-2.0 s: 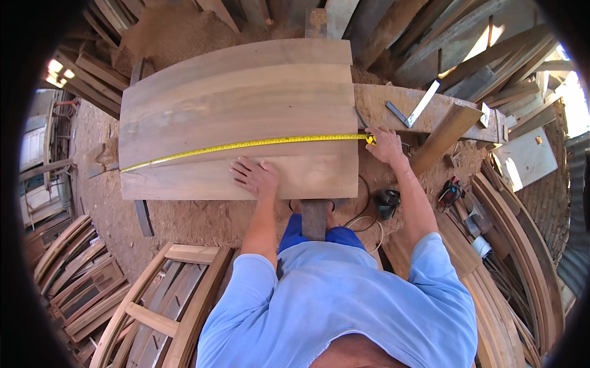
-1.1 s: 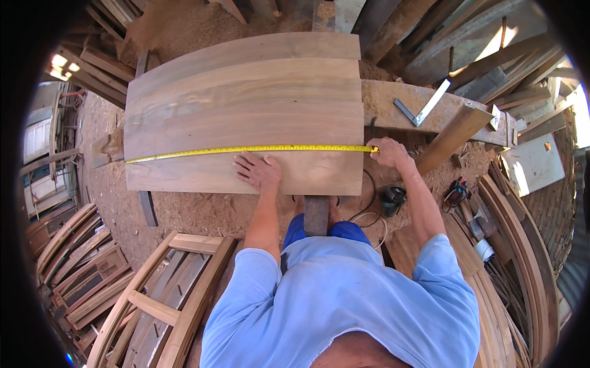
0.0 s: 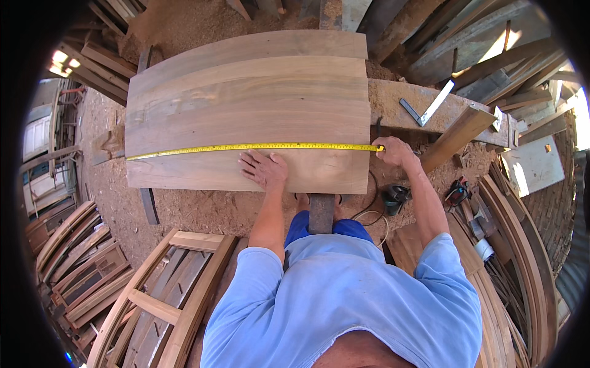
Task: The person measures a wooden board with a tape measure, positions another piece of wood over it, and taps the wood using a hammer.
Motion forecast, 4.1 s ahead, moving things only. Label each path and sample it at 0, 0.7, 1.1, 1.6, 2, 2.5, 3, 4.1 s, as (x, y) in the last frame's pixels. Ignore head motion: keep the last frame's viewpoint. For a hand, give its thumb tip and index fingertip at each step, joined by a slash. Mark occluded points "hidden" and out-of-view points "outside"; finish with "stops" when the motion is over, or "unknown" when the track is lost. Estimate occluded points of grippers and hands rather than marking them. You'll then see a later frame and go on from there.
yellow tape measure: (381, 149) (376, 160) (374, 166) (376, 170) (375, 176) (381, 174) (379, 175) (340, 71)
right hand: (378, 154)/(375, 146) (374, 165)/(370, 156) (370, 174)/(367, 164) (373, 177)/(369, 165) (372, 182)/(369, 170) (378, 181)/(375, 168) (376, 182)/(373, 169) (337, 75)/(337, 69)

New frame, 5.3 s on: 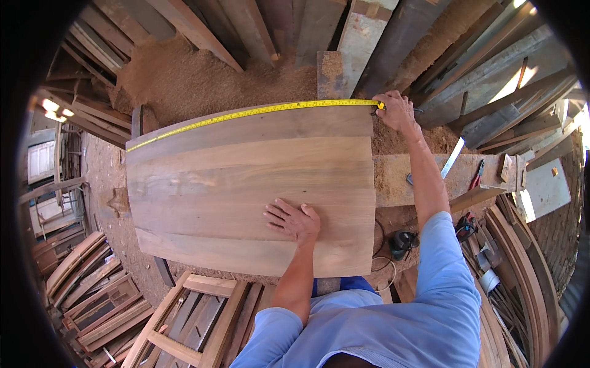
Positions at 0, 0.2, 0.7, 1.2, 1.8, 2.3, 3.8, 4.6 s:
yellow tape measure: (381, 106) (380, 105) (361, 146) (390, 188) (430, 177) (424, 179) (431, 182) (431, 182)
long wooden straightedge board: (475, 197) (475, 197) (475, 197) (475, 197) (475, 197) (475, 197) (475, 197) (454, 210)
right hand: (381, 112)/(375, 98) (380, 112)/(375, 97) (360, 153)/(353, 141) (384, 193)/(381, 184) (421, 176)/(436, 169) (427, 170)/(446, 170) (367, 225)/(364, 226) (471, 201)/(472, 198)

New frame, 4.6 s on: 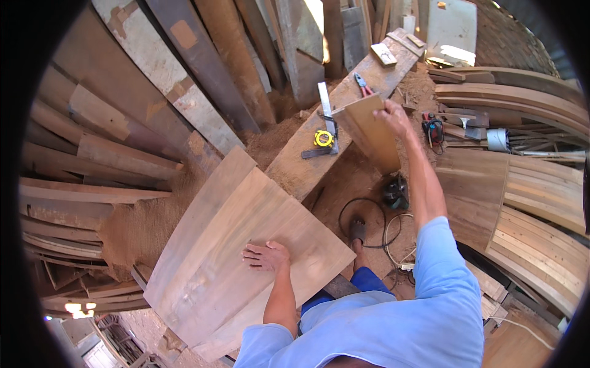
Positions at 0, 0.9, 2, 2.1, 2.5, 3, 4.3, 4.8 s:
long wooden straightedge board: (372, 133) (371, 245) (312, 249) (308, 246) (299, 247) (300, 247) (285, 236) (281, 229)
left hand: (268, 244)/(246, 246) (371, 236)/(372, 204) (269, 227)/(268, 225) (264, 227)/(264, 229) (249, 223)/(237, 228) (244, 206)/(216, 200) (236, 214)/(219, 207) (254, 216)/(226, 211)
right hand: (376, 111)/(376, 108) (407, 310)/(443, 278) (363, 267)/(366, 267) (358, 263)/(360, 262) (352, 264)/(353, 262) (357, 269)/(359, 269) (353, 262)/(356, 264) (351, 265)/(356, 267)

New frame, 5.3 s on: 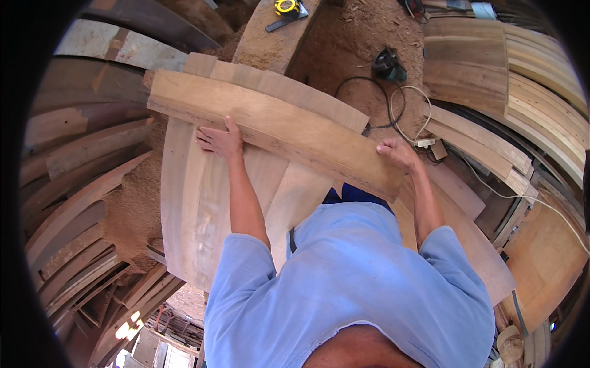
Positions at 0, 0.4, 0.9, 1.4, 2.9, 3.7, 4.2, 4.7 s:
long wooden straightedge board: (281, 129) (271, 123) (271, 123) (272, 123) (272, 127) (279, 127) (280, 121) (280, 120)
left hand: (230, 117)/(199, 129) (223, 117)/(193, 128) (229, 113)/(197, 125) (234, 113)/(202, 122) (225, 111)/(196, 115) (179, 113)/(168, 121) (173, 105)/(175, 108) (175, 103)/(175, 106)
right hand: (378, 150)/(379, 153) (368, 143)/(369, 144) (365, 137)/(366, 138) (366, 138)/(370, 140) (360, 141)/(362, 143) (364, 142)/(370, 145) (368, 139)/(373, 144) (369, 138)/(375, 145)

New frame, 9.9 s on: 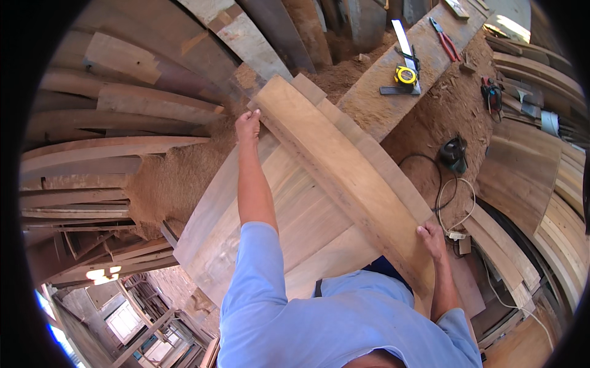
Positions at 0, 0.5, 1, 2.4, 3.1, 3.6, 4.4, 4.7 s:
long wooden straightedge board: (352, 177) (349, 177) (351, 177) (348, 176) (348, 176) (354, 180) (353, 187) (351, 193)
left hand: (258, 109)/(258, 113) (258, 110)/(251, 111) (260, 114)/(255, 114) (288, 122)/(260, 116) (285, 123)/(261, 116) (282, 123)/(259, 117) (273, 122)/(252, 115) (268, 121)/(248, 115)
right hand: (419, 229)/(422, 235) (419, 230)/(422, 236) (420, 229)/(423, 236) (420, 228)/(422, 235) (419, 228)/(422, 236) (418, 228)/(419, 232) (411, 227)/(413, 227) (407, 227)/(408, 228)

